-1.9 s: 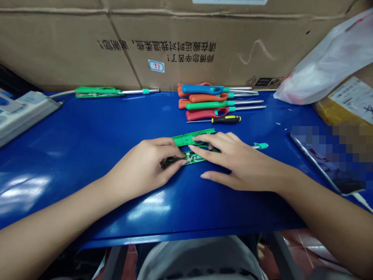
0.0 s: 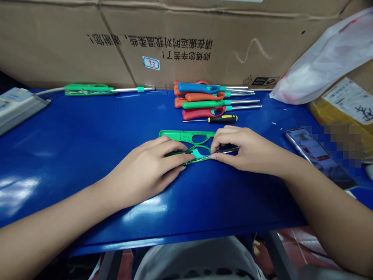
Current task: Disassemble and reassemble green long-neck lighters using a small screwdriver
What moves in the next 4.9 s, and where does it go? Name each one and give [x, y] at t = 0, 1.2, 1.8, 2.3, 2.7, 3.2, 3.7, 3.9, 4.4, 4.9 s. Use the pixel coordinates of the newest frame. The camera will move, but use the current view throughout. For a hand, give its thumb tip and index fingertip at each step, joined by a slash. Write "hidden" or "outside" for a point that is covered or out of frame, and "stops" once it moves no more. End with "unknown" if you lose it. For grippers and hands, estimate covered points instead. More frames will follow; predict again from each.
green lighter casing half: [187, 136] [187, 136] [187, 136] [186, 137] [185, 133] [191, 146] [192, 155] [190, 155] [190, 156] [190, 158]
left hand: [183, 165]/[194, 159] [183, 167]/[195, 163] [183, 167]/[193, 155] [171, 142]/[177, 129] [169, 140]/[177, 130] [176, 142]/[182, 150] [179, 151]/[184, 142] [178, 163]/[185, 152] [177, 165]/[183, 156] [179, 168]/[184, 158]
right hand: [213, 156]/[215, 157] [218, 157]/[219, 160] [219, 158]/[220, 160] [207, 161]/[204, 164] [208, 162]/[204, 164] [209, 155]/[201, 134] [204, 164]/[201, 149] [201, 163]/[198, 150] [199, 163]/[195, 153] [200, 166]/[195, 152]

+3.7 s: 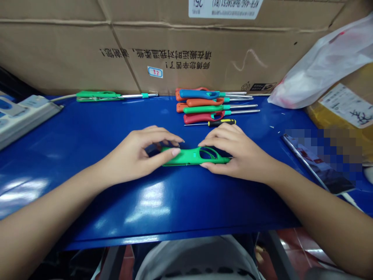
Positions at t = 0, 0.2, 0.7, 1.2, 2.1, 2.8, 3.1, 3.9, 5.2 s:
green long-neck lighter body: [196, 163] [195, 161] [195, 162] [195, 163] [193, 157] [194, 147] [194, 151] [197, 155] [195, 154]
green lighter casing half: [192, 156] [191, 156] [190, 158] [190, 160] [189, 155] [190, 144] [187, 149] [191, 154] [189, 153]
small teal neck collar: hidden [264, 156] [262, 157] [263, 158] [257, 143] [261, 139] [263, 137] [259, 141] hidden
left hand: [180, 152]/[185, 144] [179, 163]/[186, 154] [178, 165]/[184, 158] [179, 169]/[185, 160] [181, 163]/[186, 155] [181, 154]/[184, 145] [182, 142]/[189, 144] [188, 165]/[195, 152] [185, 165]/[194, 153]
right hand: [203, 165]/[200, 151] [200, 164]/[197, 152] [199, 164]/[195, 155] [200, 167]/[195, 154] [206, 156]/[203, 156] [215, 144]/[215, 142] [206, 160]/[196, 143] [204, 158]/[196, 150] [208, 155]/[206, 153]

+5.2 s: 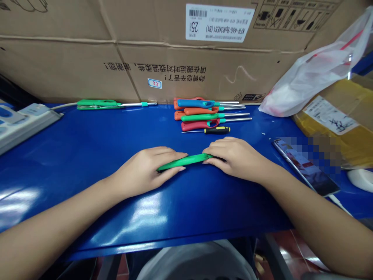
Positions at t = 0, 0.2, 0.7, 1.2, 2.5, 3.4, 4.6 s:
green long-neck lighter body: [192, 160] [182, 154] [179, 150] [184, 154] [193, 156] [197, 162] [203, 163]
green lighter casing half: [186, 159] [176, 152] [173, 149] [178, 154] [186, 154] [190, 161] [197, 161]
black and yellow screwdriver: [213, 131] [213, 131] [213, 131] [213, 131] [213, 131] [213, 130] [315, 90]
small teal neck collar: hidden hidden [223, 142] [209, 152] [216, 152] [221, 157] [227, 158]
left hand: [183, 170]/[191, 159] [177, 159]/[180, 155] [175, 155]/[173, 158] [181, 156]/[177, 168] [182, 160]/[186, 148] [183, 170]/[186, 156] [181, 169]/[184, 158]
right hand: [204, 161]/[203, 159] [213, 154]/[207, 142] [221, 146]/[220, 145] [209, 155]/[205, 153] [211, 155]/[210, 153] [218, 132]/[217, 124] [293, 91]/[299, 92]

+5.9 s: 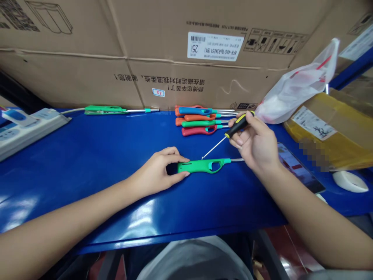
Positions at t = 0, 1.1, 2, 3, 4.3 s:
black and yellow screwdriver: [236, 128] [214, 134] [208, 134] [174, 141] [178, 147]
tiny metal screw: [202, 158] [185, 163] [180, 161] [164, 172] [166, 171]
left hand: [189, 172]/[192, 163] [187, 166]/[189, 166] [185, 165]/[186, 165] [185, 178]/[190, 164] [186, 177]/[189, 165]
right hand: [246, 110]/[241, 117] [226, 116]/[223, 125] [216, 130]/[219, 124] [181, 141]/[186, 132] [184, 156]/[186, 140]

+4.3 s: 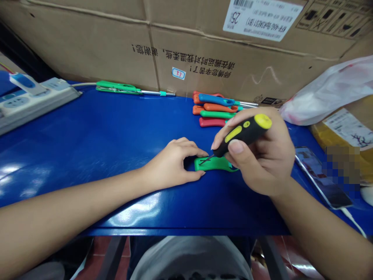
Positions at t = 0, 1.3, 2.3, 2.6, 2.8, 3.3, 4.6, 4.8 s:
black and yellow screwdriver: [238, 137] [222, 134] [229, 133] [226, 133] [231, 132] [225, 134] [227, 134] [224, 135]
right hand: [224, 149]/[231, 129] [229, 130]/[201, 118] [219, 134]/[216, 113] [231, 134]/[207, 110] [214, 138]/[215, 118] [223, 139]/[209, 103] [207, 148]/[211, 125] [224, 141]/[203, 117]

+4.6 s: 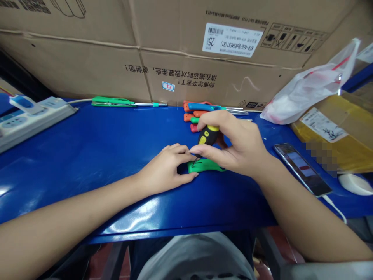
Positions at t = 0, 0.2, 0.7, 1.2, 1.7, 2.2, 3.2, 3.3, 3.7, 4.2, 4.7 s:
black and yellow screwdriver: [207, 138] [203, 139] [202, 140] [203, 140] [208, 137] [212, 139] [210, 139] [210, 139] [209, 144] [208, 137] [227, 125]
right hand: [192, 150]/[194, 131] [204, 143]/[186, 125] [202, 143]/[186, 126] [198, 148]/[187, 133] [197, 147]/[194, 129] [198, 148]/[195, 130] [210, 142]/[190, 118] [204, 145]/[191, 124] [208, 146]/[191, 135] [201, 137]/[196, 129] [227, 109]/[230, 105]

